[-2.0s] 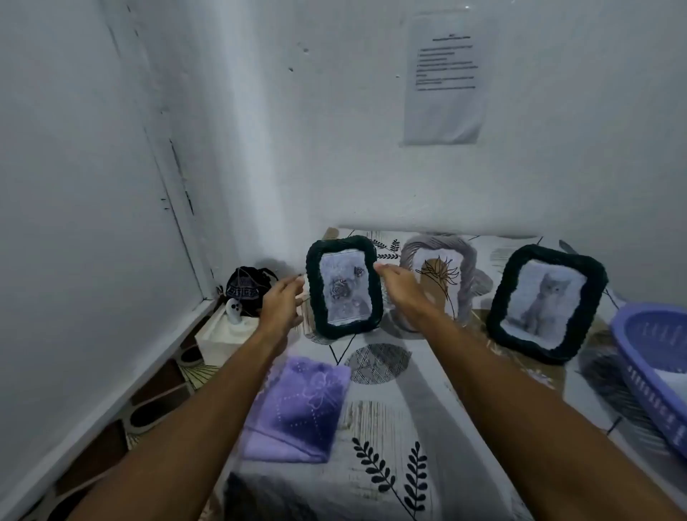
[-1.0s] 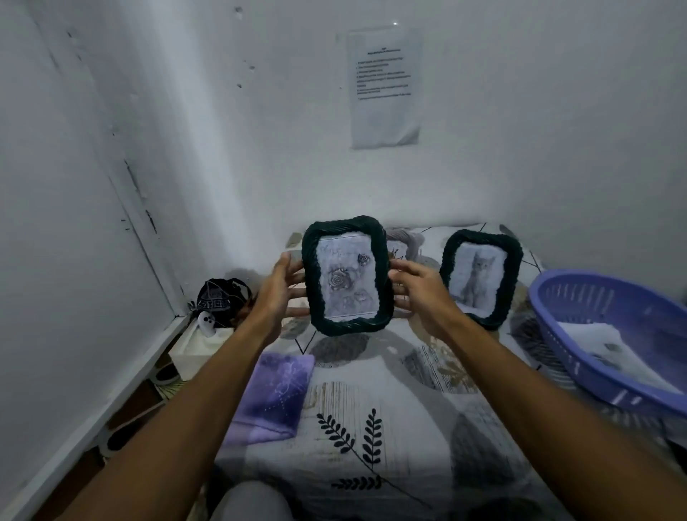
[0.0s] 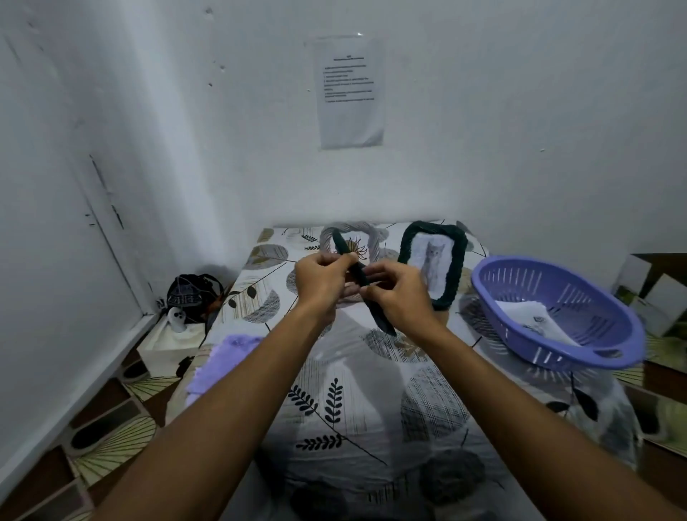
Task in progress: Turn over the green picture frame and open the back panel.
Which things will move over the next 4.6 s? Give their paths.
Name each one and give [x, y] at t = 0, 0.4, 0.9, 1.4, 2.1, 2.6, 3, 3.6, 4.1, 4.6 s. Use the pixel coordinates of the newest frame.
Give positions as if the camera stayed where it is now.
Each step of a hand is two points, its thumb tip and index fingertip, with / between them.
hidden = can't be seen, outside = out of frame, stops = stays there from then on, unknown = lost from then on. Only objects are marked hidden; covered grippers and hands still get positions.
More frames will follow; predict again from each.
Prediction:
green picture frame: [363, 284] [358, 304] [358, 346] [355, 356] [358, 361] [359, 363] [358, 362] [357, 369] stops
brown cardboard back panel with stand: hidden [360, 304] [358, 345] [355, 353] [357, 358] [358, 359] [358, 358] [356, 366] stops
left hand: [356, 257]/[350, 264] [328, 274]/[323, 282] [318, 326]/[322, 323] [316, 326]/[318, 339] [334, 314]/[324, 322] [331, 320]/[325, 322] [335, 319]/[323, 316] [353, 362]/[324, 334] [328, 382]/[311, 372] [327, 402]/[311, 380]
right hand: [362, 290]/[359, 275] [403, 254]/[395, 252] [386, 308]/[380, 320] [378, 320]/[378, 335] [370, 316]/[378, 323] [371, 319]/[379, 325] [372, 320]/[377, 322] [361, 357]/[386, 351] [384, 379]/[396, 372] [383, 399]/[397, 374]

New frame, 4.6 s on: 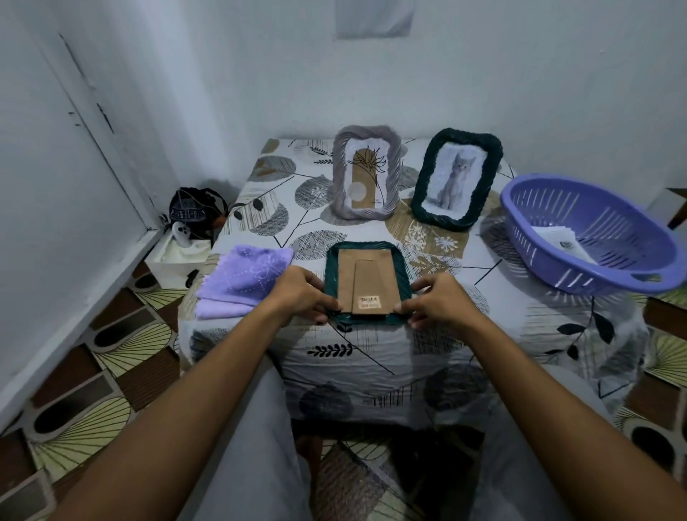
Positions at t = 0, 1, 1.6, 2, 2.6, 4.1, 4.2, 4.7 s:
brown cardboard back panel with stand: [367, 281] [370, 278] [368, 277] [368, 277] [368, 277] hidden [359, 268] [359, 268]
left hand: [339, 312]/[323, 291] [337, 305]/[329, 288] [338, 303]/[328, 283] [338, 300]/[326, 284] [335, 301]/[327, 284] [282, 290]/[279, 254] [257, 306]/[260, 265] [237, 298]/[252, 270]
right hand: [397, 312]/[412, 290] [406, 306]/[413, 290] [404, 304]/[411, 291] [401, 302]/[409, 291] [402, 303]/[409, 292] [299, 270]/[302, 240] [274, 292]/[269, 258] [255, 298]/[252, 270]

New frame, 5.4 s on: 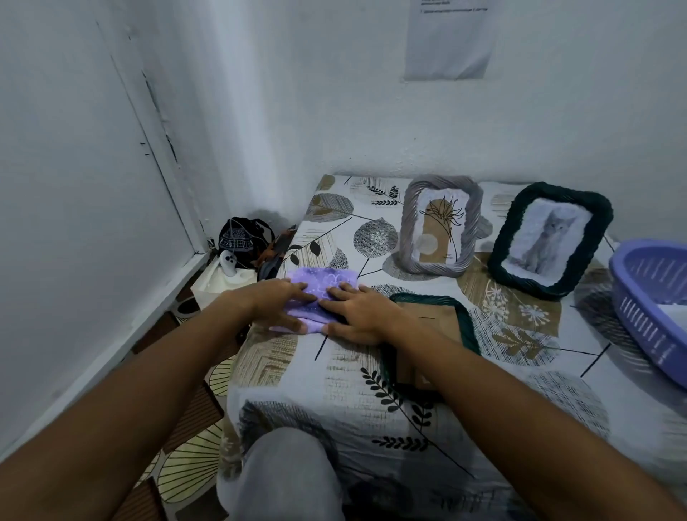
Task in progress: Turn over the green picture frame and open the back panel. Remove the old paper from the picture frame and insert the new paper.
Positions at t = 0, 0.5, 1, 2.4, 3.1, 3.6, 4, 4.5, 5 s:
green picture frame: [432, 344] [429, 348] [428, 349] [403, 347] [399, 347] [401, 347] stops
brown cardboard back panel with stand: [432, 335] [428, 346] [426, 347] [400, 339] [399, 334] [401, 334] [401, 328] [439, 326] [494, 348]
left hand: [307, 327]/[317, 293] [404, 383]/[393, 308] [424, 407]/[401, 309] [392, 326]/[346, 278] [360, 311]/[367, 304] [374, 323]/[383, 326] [367, 327]/[378, 323] [402, 319]/[389, 302] [454, 418]/[458, 334]
right hand: [322, 325]/[320, 295] [433, 315]/[440, 293] [465, 336]/[464, 325] [413, 341]/[407, 326] [426, 338]/[412, 319] [423, 338]/[410, 322] [443, 323]/[435, 321] [476, 337]/[465, 321] [532, 357]/[520, 339]

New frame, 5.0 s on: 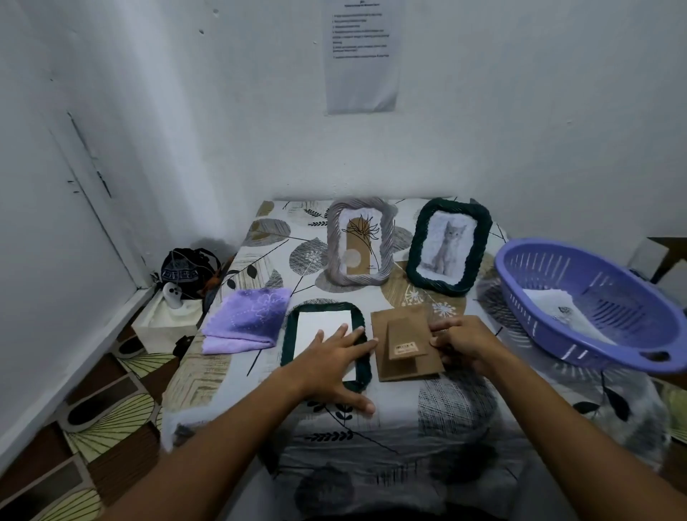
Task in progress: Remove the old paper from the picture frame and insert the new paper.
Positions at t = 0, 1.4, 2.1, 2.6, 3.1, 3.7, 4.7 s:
paper print of round grey shapes: [323, 339] [314, 347] [324, 339] [353, 306] [465, 305] [518, 329] [510, 336]
left hand: [372, 408]/[375, 334] [329, 375]/[317, 314] [329, 375]/[313, 308] [326, 305]/[314, 290] [438, 300]/[437, 291] [475, 330]/[478, 321] [528, 285]/[509, 278]
right hand: [436, 346]/[427, 332] [360, 327]/[358, 332] [348, 334]/[354, 329] [377, 306]/[381, 306] [520, 294]/[522, 286] [540, 304]/[534, 298] [576, 322]/[591, 309]

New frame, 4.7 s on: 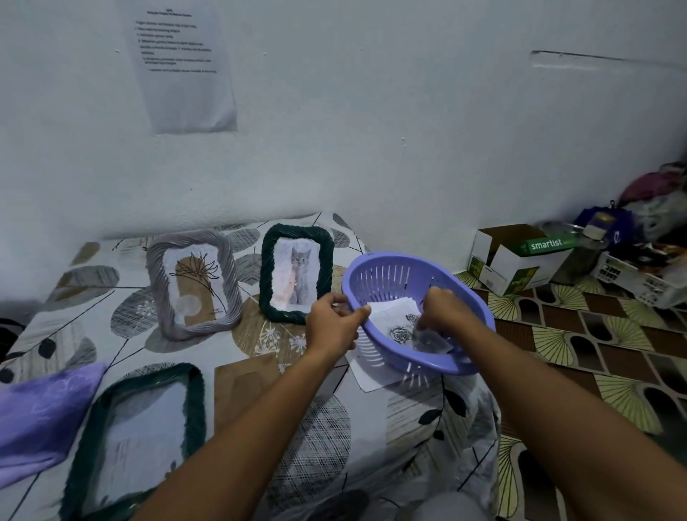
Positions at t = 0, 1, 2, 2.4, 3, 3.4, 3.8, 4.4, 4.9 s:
paper print of a tabby cat: [406, 328] [408, 301] [147, 364] [99, 431] [105, 450] [101, 458] [93, 461] [90, 461] [86, 463]
left hand: [367, 306]/[351, 300] [360, 294]/[356, 293] [143, 337]/[155, 334] [95, 409]/[101, 397] [124, 468]/[130, 412] [121, 477]/[132, 416] [113, 489]/[128, 419] [109, 491]/[130, 408] [108, 492]/[129, 409]
right hand: [418, 328]/[427, 314] [409, 294]/[414, 298] [206, 339]/[194, 338] [174, 400]/[158, 394] [178, 414]/[169, 408] [169, 454]/[167, 398] [164, 468]/[164, 405] [170, 469]/[166, 393] [168, 479]/[168, 393]

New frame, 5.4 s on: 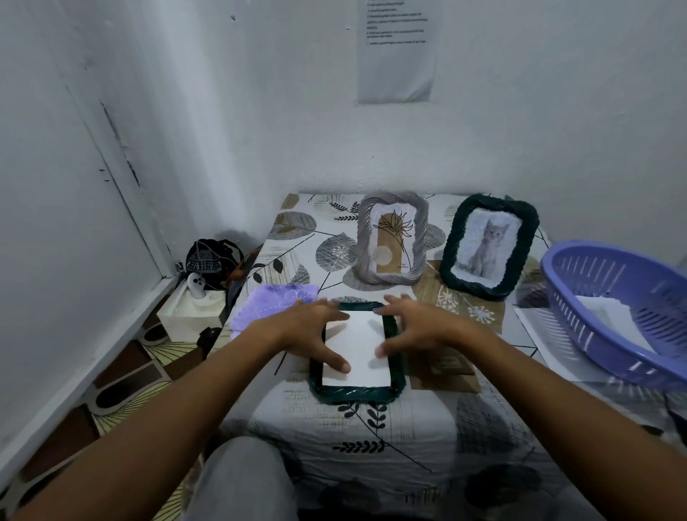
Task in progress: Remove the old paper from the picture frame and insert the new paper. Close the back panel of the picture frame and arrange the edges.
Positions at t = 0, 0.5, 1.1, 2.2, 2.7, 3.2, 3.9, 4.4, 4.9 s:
brown cardboard back panel with stand: [442, 361] [442, 361] [446, 351] [374, 339] [360, 340] stops
paper print of a tabby cat: [355, 348] [358, 369] stops
left hand: [350, 367]/[349, 311] [423, 292]/[429, 301] [416, 285]/[422, 300] [338, 383]/[340, 337] [336, 395]/[344, 345] [333, 392]/[342, 346] [330, 394]/[340, 345] [326, 386]/[327, 328] [332, 368]/[335, 337]
right hand: [373, 351]/[372, 307] [471, 312]/[468, 326] [471, 323]/[465, 322] [403, 346]/[388, 328] [387, 346]/[376, 329] [382, 345]/[370, 327] [383, 341]/[371, 324] [385, 344]/[374, 329] [386, 346]/[375, 332]

